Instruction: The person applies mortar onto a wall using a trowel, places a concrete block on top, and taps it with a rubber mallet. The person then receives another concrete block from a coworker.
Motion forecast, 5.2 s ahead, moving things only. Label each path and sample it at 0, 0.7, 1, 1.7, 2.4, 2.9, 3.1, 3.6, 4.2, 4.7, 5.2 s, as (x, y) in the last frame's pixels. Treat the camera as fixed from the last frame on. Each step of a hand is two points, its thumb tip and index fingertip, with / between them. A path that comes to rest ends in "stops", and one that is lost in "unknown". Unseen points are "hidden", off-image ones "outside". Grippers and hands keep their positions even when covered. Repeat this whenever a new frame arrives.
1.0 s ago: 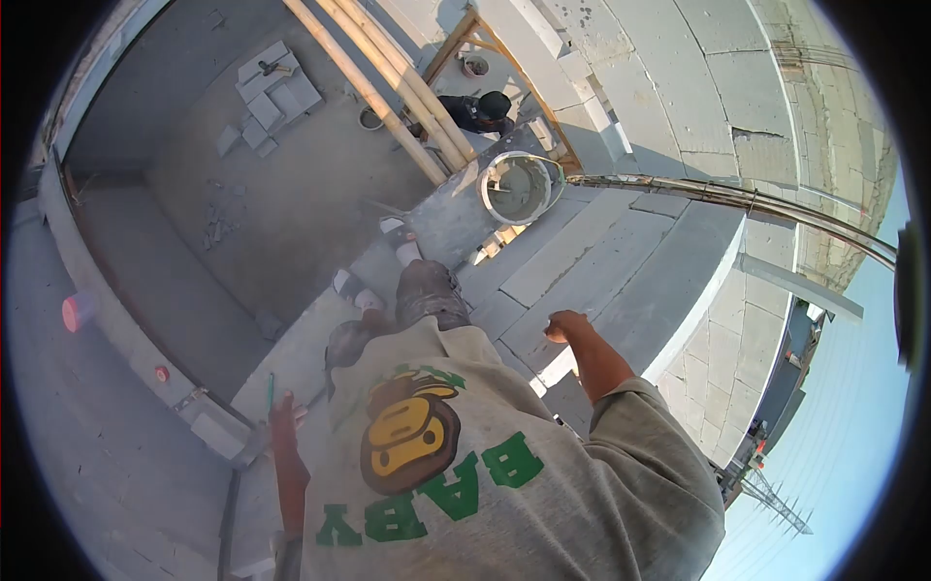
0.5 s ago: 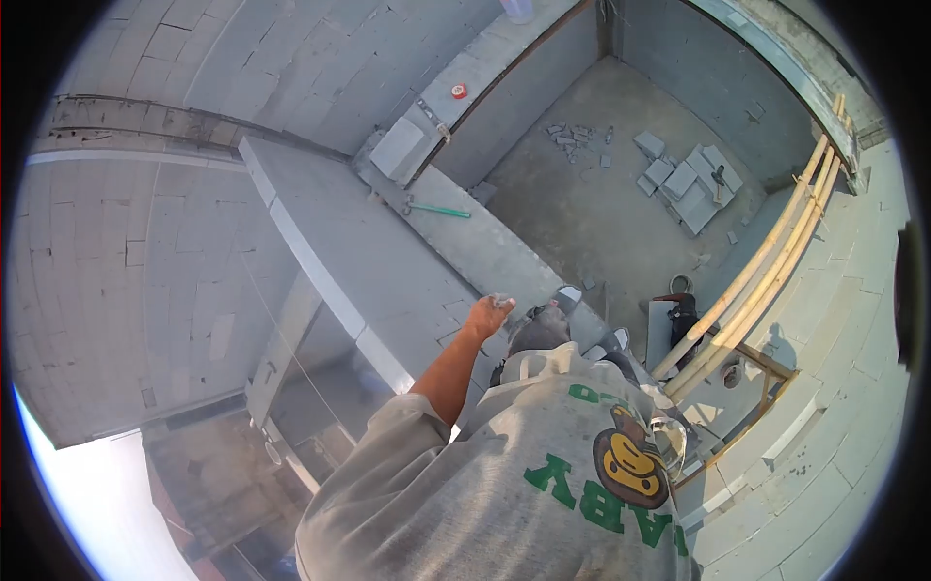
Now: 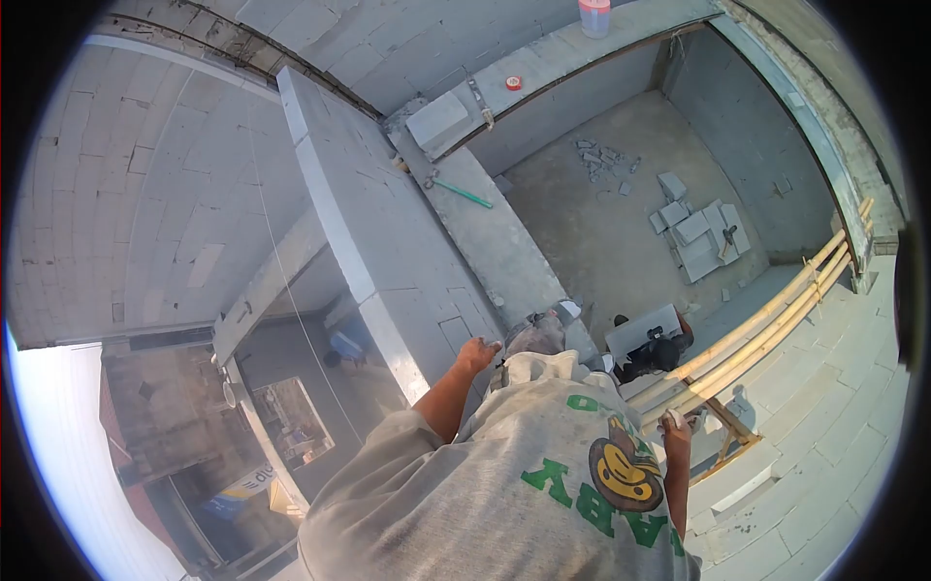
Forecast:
machete with pale handle: (480, 102) (480, 102) (480, 102) (480, 102) (480, 102) (480, 102) (480, 102) (480, 102) (484, 96) (547, 56) (556, 61)
left hand: (501, 345)/(485, 343) (521, 268)/(521, 262) (517, 253)/(517, 243) (475, 271)/(467, 271) (392, 142)/(391, 142) (394, 116)/(397, 117) (403, 113)/(401, 113) (447, 95)/(443, 90) (459, 93)/(453, 86) stops
right hand: (666, 418)/(665, 416) (599, 474)/(592, 477) (596, 461)/(589, 466) (670, 406)/(667, 409) (571, 290)/(571, 299) (586, 222)/(590, 232) (562, 182)/(564, 192) (498, 125)/(509, 127) (488, 114)/(496, 111) (536, 72)/(545, 72) (503, 87)/(514, 75)

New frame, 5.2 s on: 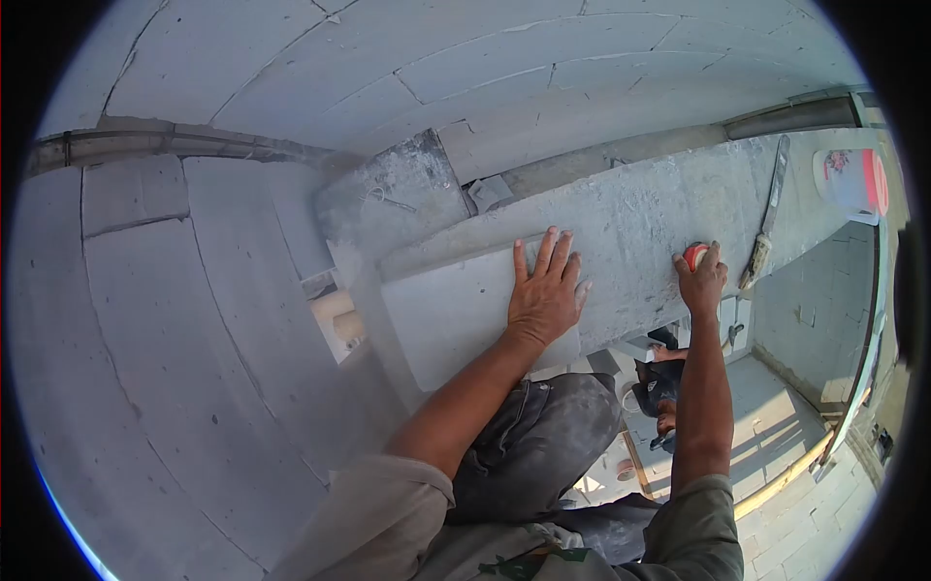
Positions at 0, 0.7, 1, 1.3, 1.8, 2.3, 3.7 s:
red tape measure: (697, 257) (407, 220) stops
long grey concrete block: (632, 366) (632, 366) (632, 366) (632, 366) (632, 366) (678, 390) (686, 576)
left hand: (587, 287)/(575, 258) (582, 284)/(572, 260) (587, 289)/(578, 263) (593, 276)/(579, 253) (596, 265)/(582, 241) (599, 263)/(585, 241) (644, 393)/(626, 396)
right hand: (678, 261)/(716, 243) (428, 237)/(428, 200) (722, 330)/(741, 312) (704, 416)/(713, 410) (741, 266)/(756, 266) (647, 394)/(683, 429) unknown

